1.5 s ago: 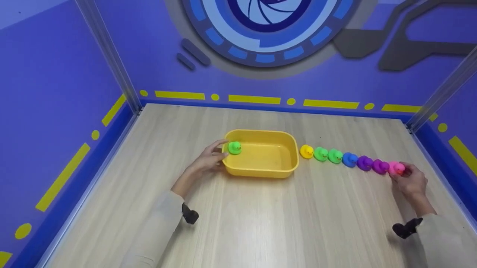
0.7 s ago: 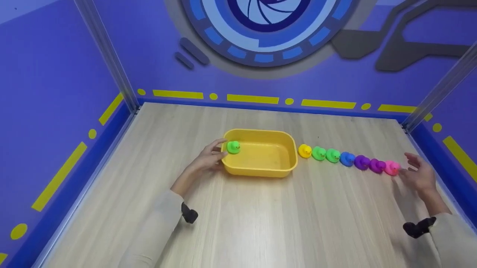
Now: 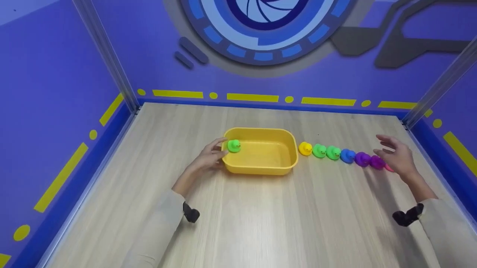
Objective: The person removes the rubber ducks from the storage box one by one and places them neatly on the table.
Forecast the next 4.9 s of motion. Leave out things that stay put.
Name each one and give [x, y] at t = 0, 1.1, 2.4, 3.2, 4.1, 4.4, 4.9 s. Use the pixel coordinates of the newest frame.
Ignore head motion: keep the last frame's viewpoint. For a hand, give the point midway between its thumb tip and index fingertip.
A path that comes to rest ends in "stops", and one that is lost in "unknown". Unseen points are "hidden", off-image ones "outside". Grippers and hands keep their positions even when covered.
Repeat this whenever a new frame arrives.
green rubber duck: [234, 146] [234, 146] [234, 146] [234, 146] [237, 151] [241, 152] [249, 147]
right hand: [376, 145] [318, 139] [257, 143] [239, 148] [239, 154] [242, 156] [250, 151]

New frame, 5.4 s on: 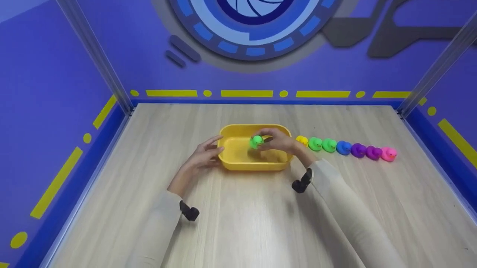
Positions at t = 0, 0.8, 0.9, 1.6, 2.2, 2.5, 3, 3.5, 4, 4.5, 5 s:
green rubber duck: [256, 141] [271, 134] [275, 131] [293, 129] [311, 128] [322, 129] [342, 132] [353, 135] [364, 136] [380, 137] [396, 142]
right hand: [258, 147] [271, 137] [275, 135] [293, 133] [311, 130] [323, 131] [342, 134] [352, 138] [365, 140] [378, 141] [391, 146]

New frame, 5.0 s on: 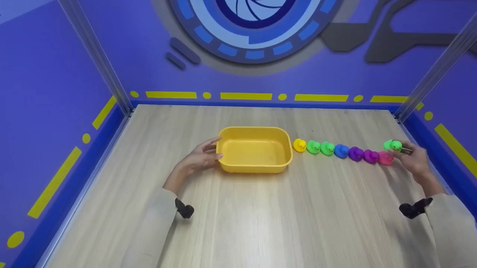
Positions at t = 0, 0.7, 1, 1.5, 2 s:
green rubber duck: [393, 146] [404, 156] [404, 163] stops
right hand: [388, 150] [404, 159] [407, 166] stops

